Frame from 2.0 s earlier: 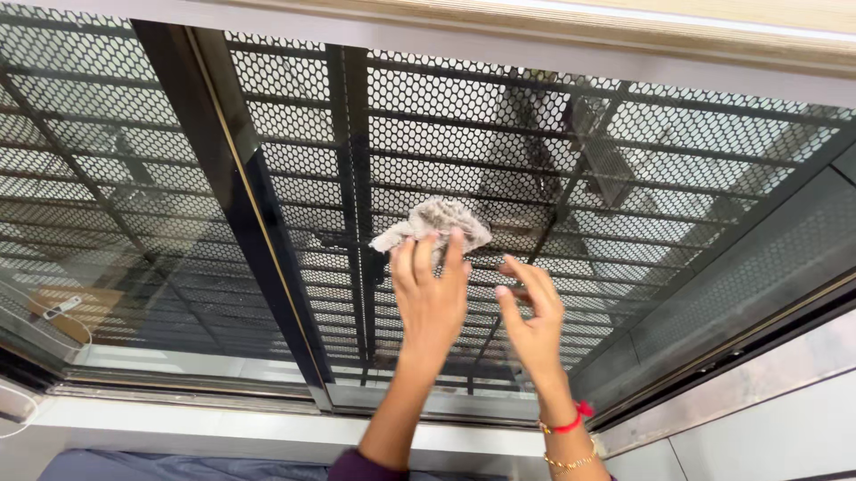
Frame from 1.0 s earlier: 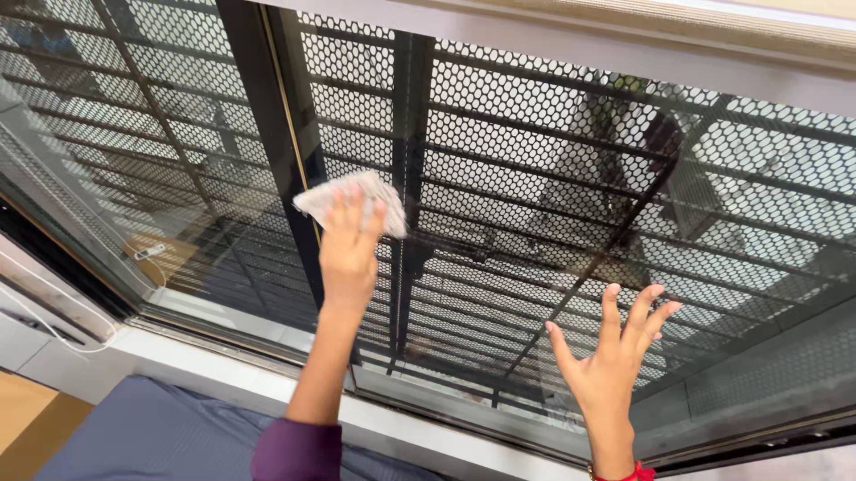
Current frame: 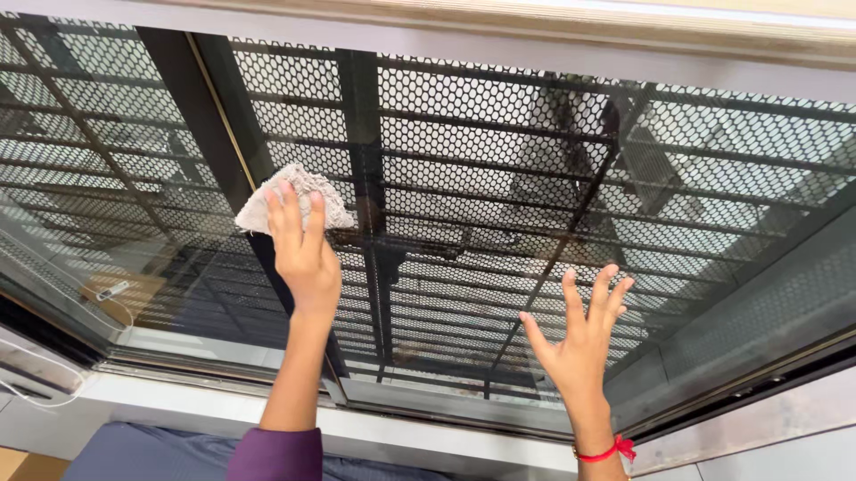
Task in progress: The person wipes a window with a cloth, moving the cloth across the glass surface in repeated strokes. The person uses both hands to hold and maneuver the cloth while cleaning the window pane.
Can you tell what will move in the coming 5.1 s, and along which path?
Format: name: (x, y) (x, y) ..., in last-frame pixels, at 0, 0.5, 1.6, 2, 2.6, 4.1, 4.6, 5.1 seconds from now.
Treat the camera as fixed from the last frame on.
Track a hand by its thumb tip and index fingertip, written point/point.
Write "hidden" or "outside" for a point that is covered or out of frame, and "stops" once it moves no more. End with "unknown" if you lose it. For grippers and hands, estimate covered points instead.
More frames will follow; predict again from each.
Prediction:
small off-white cloth: (294, 204) (348, 214) (551, 274) (526, 253) (510, 264) (558, 250) (594, 234) (617, 272)
left hand: (313, 236)/(317, 202) (374, 246)/(373, 215) (566, 288)/(562, 259) (542, 270)/(543, 240) (530, 284)/(528, 253) (567, 282)/(593, 256) (596, 267)/(628, 242) (632, 296)/(659, 270)
right hand: (521, 318)/(567, 270) (536, 320)/(553, 279) (630, 345)/(651, 296) (634, 346)/(661, 296) (570, 335)/(625, 285) (569, 343)/(609, 303) (604, 358)/(628, 321) (629, 337)/(657, 309)

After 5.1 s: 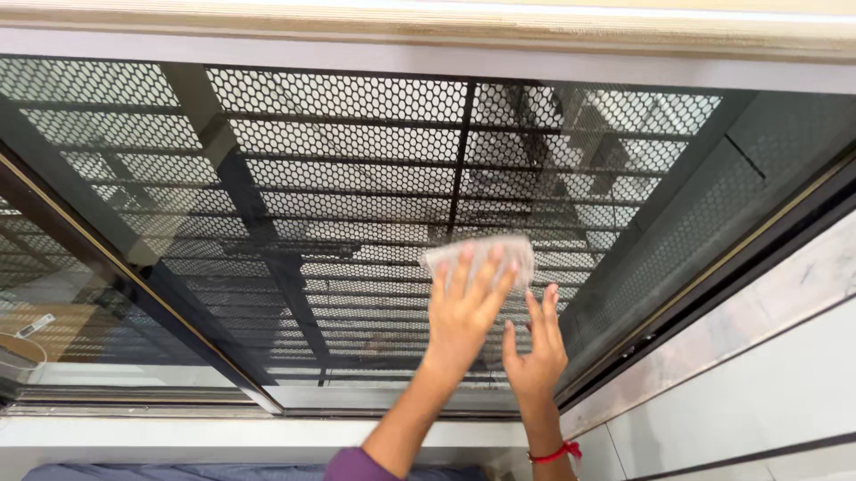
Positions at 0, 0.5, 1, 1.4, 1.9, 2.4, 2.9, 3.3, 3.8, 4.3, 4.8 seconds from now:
small off-white cloth: (481, 263) (450, 240) (356, 250) (511, 241) (369, 246) (297, 232) (317, 226) (382, 215) (399, 201) (396, 210) (400, 229)
left hand: (499, 284)/(516, 257) (477, 267)/(480, 236) (384, 265)/(373, 237) (516, 268)/(532, 243) (401, 253)/(356, 238) (325, 248)/(309, 222) (350, 233)/(337, 222) (416, 229)/(409, 208) (427, 220)/(437, 196) (415, 221)/(431, 196) (416, 232)/(428, 203)
right hand: (511, 321)/(530, 292) (520, 328)/(531, 299) (515, 333)/(526, 302) (516, 336)/(524, 311) (522, 338)/(524, 312) (514, 332)/(525, 305) (513, 331)/(521, 308) stops

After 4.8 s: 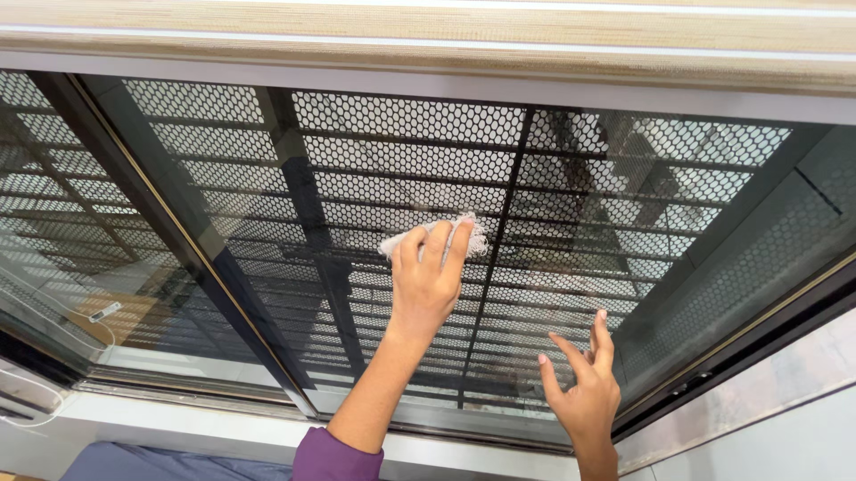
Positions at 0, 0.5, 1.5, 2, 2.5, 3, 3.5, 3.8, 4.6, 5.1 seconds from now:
small off-white cloth: (436, 239) (439, 222) (439, 228) (442, 227) (445, 227) (449, 227) stops
left hand: (451, 244)/(464, 216) (453, 231)/(470, 198) (464, 238)/(473, 200) (465, 237)/(474, 200) (465, 236)/(474, 199) (464, 235)/(476, 202) (467, 233)/(476, 198) (468, 231)/(473, 198) (472, 202)/(453, 189) (467, 202)/(450, 188)

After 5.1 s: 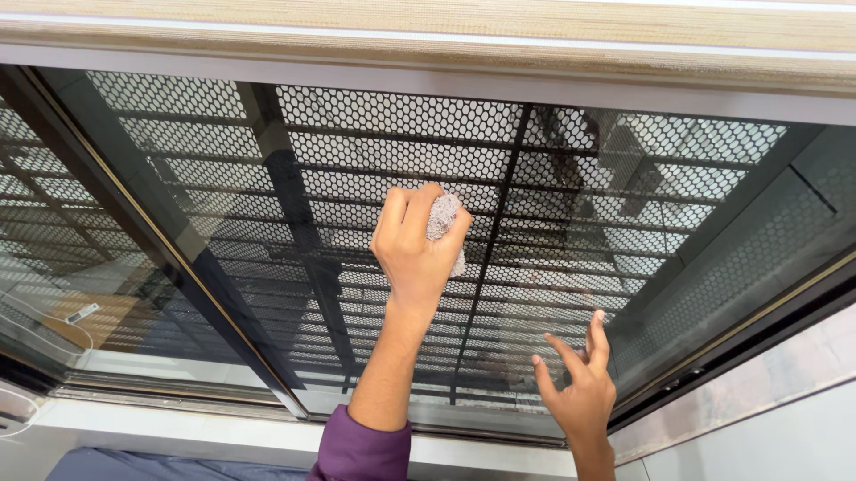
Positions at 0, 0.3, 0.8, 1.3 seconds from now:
small off-white cloth: (444, 227) (477, 307) (473, 373) (585, 285)
left hand: (457, 203)/(440, 189) (492, 289)/(494, 256) (456, 365)/(455, 320) (413, 353)/(418, 330)
right hand: (537, 357)/(549, 337) (539, 356)/(553, 332) (472, 379)/(474, 350) (565, 311)/(581, 285)

